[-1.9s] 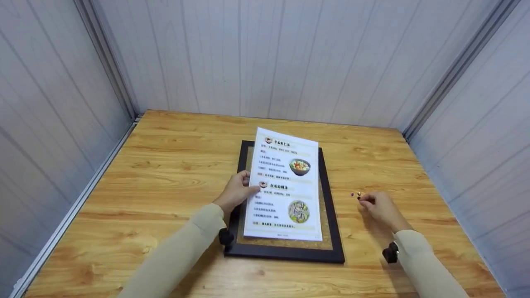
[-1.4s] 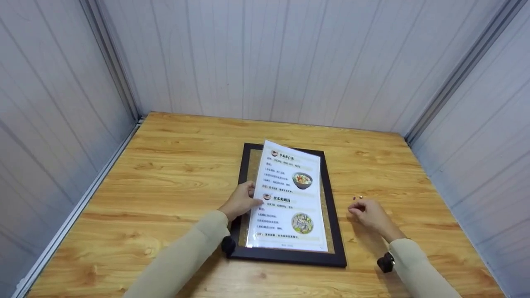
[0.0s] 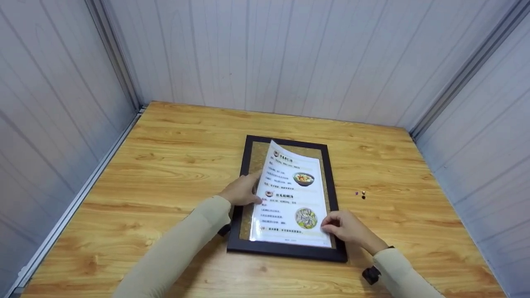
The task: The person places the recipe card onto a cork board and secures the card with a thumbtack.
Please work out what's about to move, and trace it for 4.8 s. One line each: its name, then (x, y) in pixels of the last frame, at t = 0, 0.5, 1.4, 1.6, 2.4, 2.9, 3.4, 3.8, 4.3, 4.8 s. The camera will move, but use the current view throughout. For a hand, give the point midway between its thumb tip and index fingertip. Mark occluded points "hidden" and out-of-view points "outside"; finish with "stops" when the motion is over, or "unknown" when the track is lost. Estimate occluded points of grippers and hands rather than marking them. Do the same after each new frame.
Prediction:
left hand: (263, 183) (263, 193) stops
right hand: (319, 227) (319, 229) (318, 234) (318, 233) (318, 234) (317, 235) (318, 235) (321, 233) (323, 225) (358, 194)

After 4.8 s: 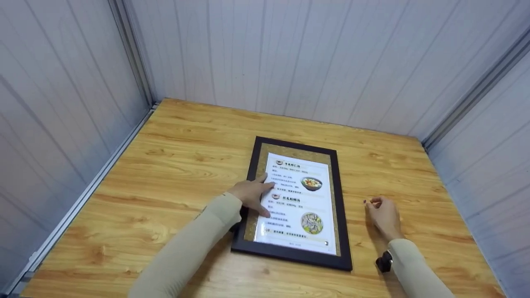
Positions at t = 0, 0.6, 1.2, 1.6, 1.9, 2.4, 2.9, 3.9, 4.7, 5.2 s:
black thumbtack: hidden hidden (352, 197) (330, 199) (308, 207) (273, 224) (270, 226) (264, 230) stops
right hand: (367, 202) (368, 202) (349, 195) (328, 199) (304, 205) (270, 223) unknown

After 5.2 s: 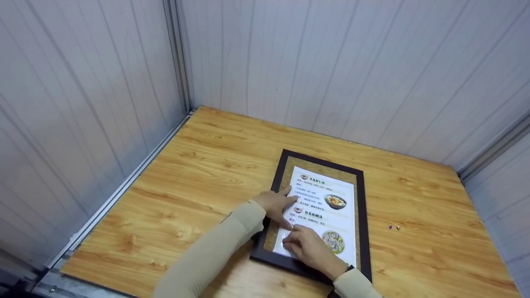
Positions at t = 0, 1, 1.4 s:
right hand: (280, 243) (286, 253) unknown

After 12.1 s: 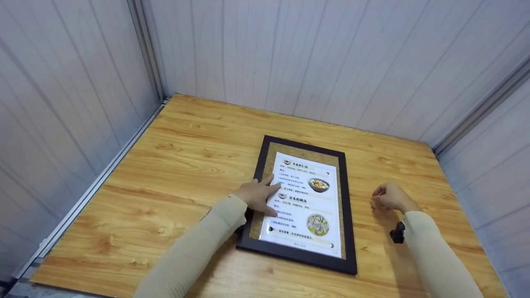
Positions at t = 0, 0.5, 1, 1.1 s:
purple thumbtack: (373, 207) (371, 208) (359, 188) (353, 183)

